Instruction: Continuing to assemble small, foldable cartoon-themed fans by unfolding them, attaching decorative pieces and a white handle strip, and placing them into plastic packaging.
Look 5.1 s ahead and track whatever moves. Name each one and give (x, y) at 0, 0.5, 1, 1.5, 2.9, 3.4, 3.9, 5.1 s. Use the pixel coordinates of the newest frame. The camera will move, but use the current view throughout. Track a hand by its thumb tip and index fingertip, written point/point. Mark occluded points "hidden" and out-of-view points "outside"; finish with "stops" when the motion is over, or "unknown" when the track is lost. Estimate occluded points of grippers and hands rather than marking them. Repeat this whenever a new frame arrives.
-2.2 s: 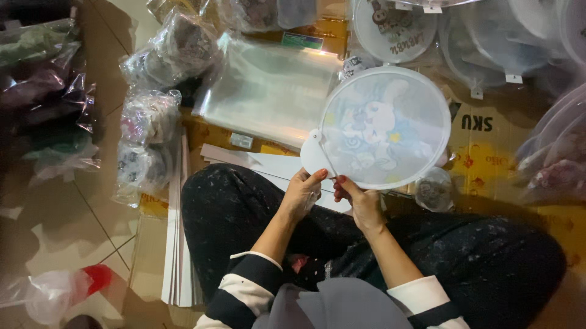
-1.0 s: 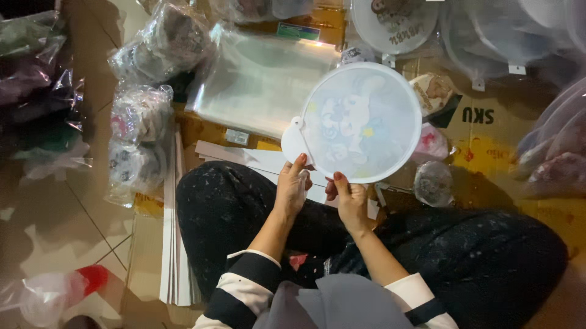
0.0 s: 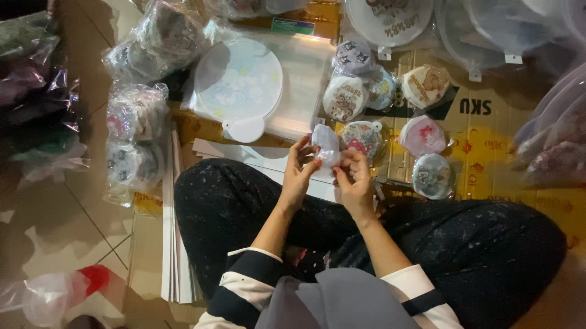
round blue cartoon fan: (239, 84) (239, 84) (239, 84) (239, 84) (239, 84) (239, 84) (257, 50) (507, 135)
small light blue fabric pouch: (325, 146) (322, 148) (321, 147) (321, 144) (330, 171) (362, 152) (365, 146) (365, 146)
small clear plastic wrapper: (326, 152) (326, 155) (362, 146) (363, 141) hidden hidden hidden hidden
left hand: (321, 161)/(308, 139) (322, 164)/(311, 141) (301, 148)/(299, 147) (301, 148)/(300, 147) (320, 153)/(323, 156) (277, 148)/(259, 106) (236, 111)/(230, 89) (281, 132)/(284, 120)
right hand: (336, 172)/(343, 158) (332, 174)/(334, 162) (373, 163)/(372, 153) (361, 166)/(361, 149) (336, 171)/(336, 173) (373, 154)/(385, 148) (384, 152)/(408, 146) (549, 174)/(542, 151)

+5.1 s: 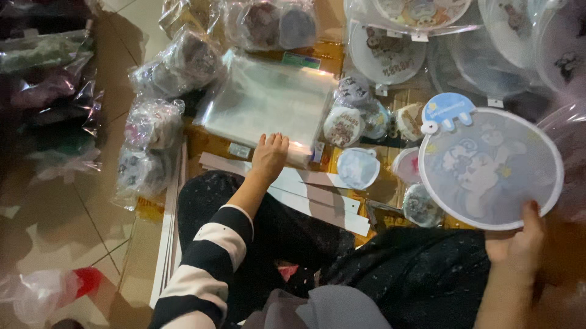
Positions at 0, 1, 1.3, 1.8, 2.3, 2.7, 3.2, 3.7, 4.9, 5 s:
round blue cartoon fan: (490, 167) (480, 173) (477, 168) (457, 176) (422, 260) (390, 255) (405, 237) (414, 236) (381, 166) (384, 160)
large clear plastic bag: (267, 105) (267, 106) (271, 109) (274, 122) (286, 140) (309, 157) (304, 192) (327, 196) hidden hidden
left hand: (283, 151)/(287, 140) (289, 157)/(293, 158) (284, 152)/(286, 158) (280, 174)/(289, 174) (295, 185)/(311, 175) (326, 218)/(342, 185) (334, 247)/(353, 220) (375, 241)/(377, 226) (338, 198)/(341, 189) (346, 204)/(316, 182)
right hand: (527, 205)/(522, 185) (524, 205)/(520, 188) (518, 204)/(518, 187) (510, 208)/(512, 188) outside/(479, 298) (422, 322)/(399, 295) (447, 288)/(414, 261) (455, 257)/(428, 237) (414, 201)/(426, 184) (414, 203)/(426, 185)

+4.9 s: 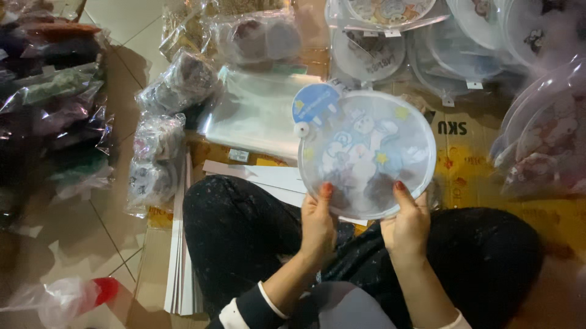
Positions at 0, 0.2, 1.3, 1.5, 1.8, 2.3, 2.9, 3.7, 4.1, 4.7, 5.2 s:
round blue cartoon fan: (366, 154) (369, 148) (356, 188) (351, 193) (348, 172) (378, 132) (353, 131) (345, 153) (347, 175) (279, 102) (283, 108)
large clear plastic bag: hidden hidden (313, 185) (329, 185) (335, 163) (356, 129) (342, 129) (338, 157) (347, 181) (276, 104) (285, 109)
left hand: (328, 187)/(331, 179) (333, 189)/(305, 173) (354, 141)/(354, 138) (373, 154)/(373, 148) (377, 141)/(380, 136) (405, 187)/(400, 133) (419, 192)/(413, 127) (409, 219)/(410, 157) (281, 132)/(286, 138) (236, 142)/(237, 138) (239, 142)/(241, 141)
right hand: (399, 182)/(410, 166) (400, 184)/(411, 167) (395, 189)/(398, 189) (388, 188)/(389, 187) (386, 192)/(383, 185) (414, 189)/(417, 165) (402, 183)/(388, 159) (395, 192)/(392, 165) (406, 180)/(385, 168) (477, 144)/(442, 128) (360, 165)/(370, 162)

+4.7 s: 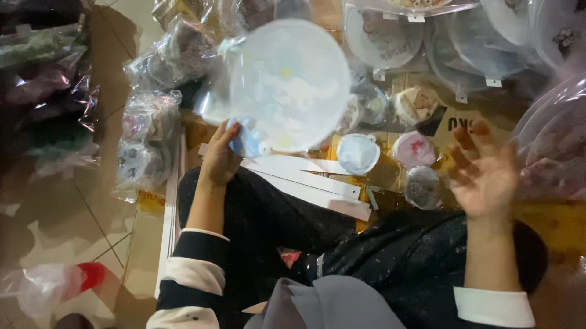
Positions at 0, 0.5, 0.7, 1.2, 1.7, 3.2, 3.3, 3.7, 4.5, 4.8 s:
round blue cartoon fan: (288, 88) (292, 94) (298, 99) (308, 111) (310, 115) (331, 159) (334, 163) (341, 164) stops
small light blue fabric pouch: (357, 154) (354, 156) (385, 140) (472, 111) (450, 94) (333, 153) (327, 148) (306, 127) (310, 116) (305, 115)
large clear plastic bag: (286, 90) (294, 96) (301, 101) (314, 112) (318, 116) (333, 165) (336, 168) (341, 168) (344, 163) (344, 163)
left hand: (240, 129)/(241, 124) (243, 128)/(245, 128) (246, 130)/(249, 129) (248, 133)/(257, 132) (251, 134)/(262, 133) (273, 149)/(279, 144) (276, 153)/(281, 148) (284, 160)/(288, 154) (289, 160)/(293, 151) (289, 164)/(294, 152)
right hand: (502, 150)/(465, 130) (366, 160)/(376, 157) (398, 153)/(411, 152) (478, 147)/(488, 128) (459, 136)/(467, 115) (359, 196)/(343, 172) (344, 197)/(332, 168) (314, 176)/(313, 137) (314, 177)/(317, 139) (314, 183)/(310, 138)

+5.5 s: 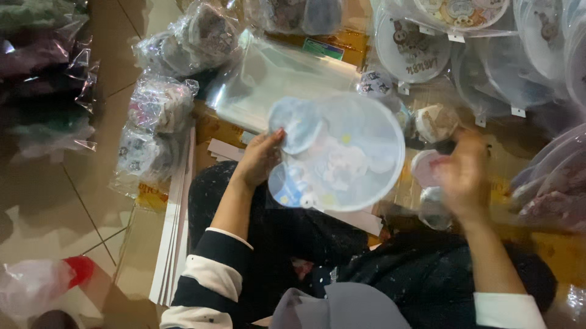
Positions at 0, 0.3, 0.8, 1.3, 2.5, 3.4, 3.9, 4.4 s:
round blue cartoon fan: (342, 154) (357, 120) (511, 142) outside outside outside stops
small light blue fabric pouch: (297, 125) (294, 119) (410, 134) (558, 244) (544, 190) (551, 212) stops
large clear plastic bag: (341, 155) (353, 124) (500, 144) outside outside outside stops
pink folded fan pouch: (427, 167) (427, 167) (427, 167) (427, 167) (427, 167) (416, 169) (404, 159) (355, 194)
small clear plastic wrapper: (427, 167) (427, 167) (427, 167) (427, 167) (427, 167) (414, 169) (402, 161) (353, 191)
left hand: (282, 138)/(285, 138) (285, 132)/(292, 129) (263, 146)/(276, 139) (283, 148)/(297, 152) (296, 152)/(306, 155) (305, 153)/(308, 154) (331, 169)/(331, 159) (340, 182)/(339, 180)
right hand: (434, 167)/(442, 139) (409, 186)/(394, 172) (497, 196)/(511, 191) outside (568, 214)/outside (412, 183)/(433, 170) (418, 177)/(418, 167) (371, 192)/(371, 184)

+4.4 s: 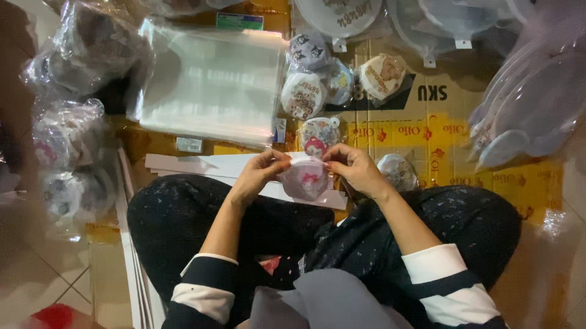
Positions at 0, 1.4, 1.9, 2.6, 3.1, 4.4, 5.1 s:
pink folded fan pouch: (305, 177) (300, 177) (288, 181) (284, 174) (278, 167) (320, 143) (321, 142)
small clear plastic wrapper: (305, 174) (300, 175) (291, 177) (289, 174) (288, 170) (328, 151) (357, 158)
left hand: (290, 167)/(291, 163) (291, 165)/(290, 161) (285, 159)/(287, 162) (262, 149)/(268, 156) (252, 145)/(259, 152) (238, 142)/(246, 142) (242, 143)/(251, 149)
right hand: (324, 169)/(323, 161) (314, 170)/(305, 154) (310, 182)/(310, 183) (316, 165)/(316, 171) (303, 178)/(302, 171) (328, 158)/(337, 139) (366, 139)/(369, 138)

